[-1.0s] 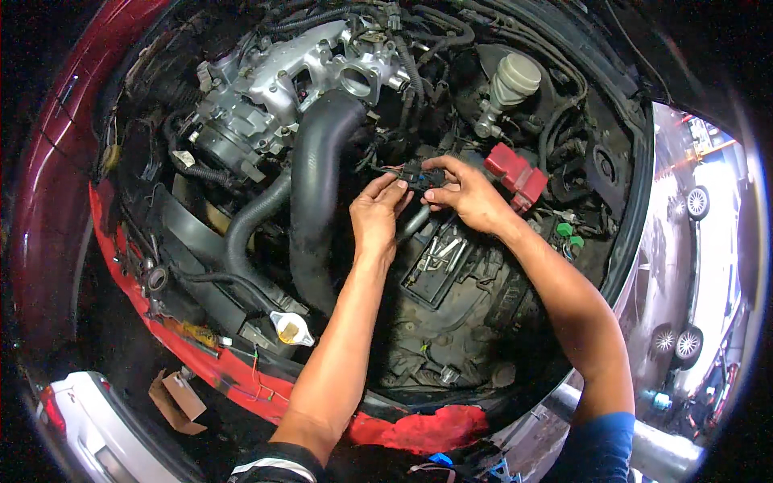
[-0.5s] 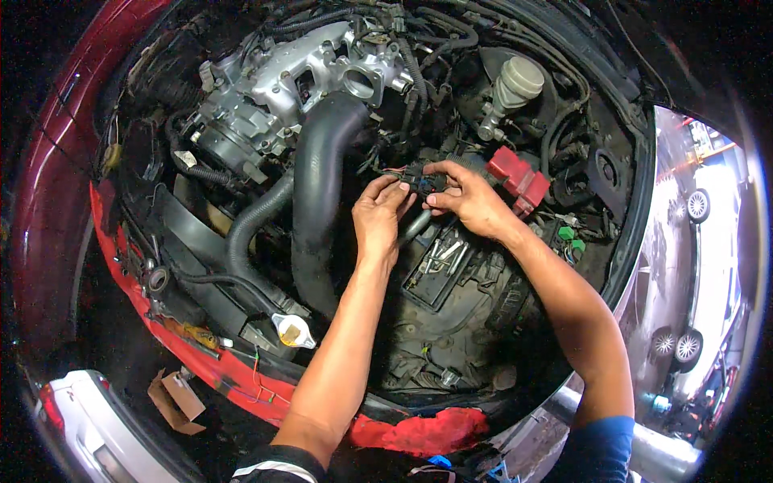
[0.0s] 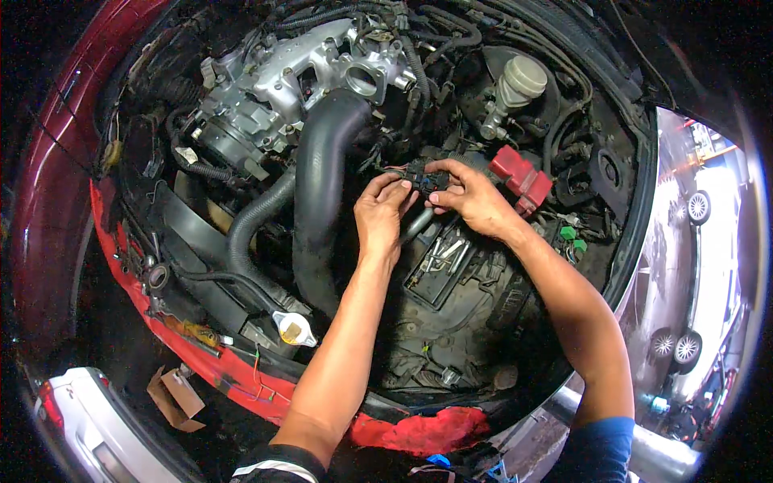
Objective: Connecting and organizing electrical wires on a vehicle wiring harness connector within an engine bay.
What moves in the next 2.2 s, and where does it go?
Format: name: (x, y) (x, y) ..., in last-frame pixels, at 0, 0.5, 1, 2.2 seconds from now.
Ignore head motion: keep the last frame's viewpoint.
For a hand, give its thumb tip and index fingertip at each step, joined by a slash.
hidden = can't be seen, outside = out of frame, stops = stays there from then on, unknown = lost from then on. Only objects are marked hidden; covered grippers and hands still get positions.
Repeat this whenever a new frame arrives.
black wiring harness connector: (412, 176) (411, 175) (386, 175) (397, 182)
left hand: (406, 177)/(402, 170) (395, 168)/(403, 170) (368, 165)/(383, 168) (374, 163)/(398, 167)
right hand: (433, 194)/(426, 171) (431, 193)/(424, 166) (419, 199)/(410, 170) (464, 236)/(451, 214)

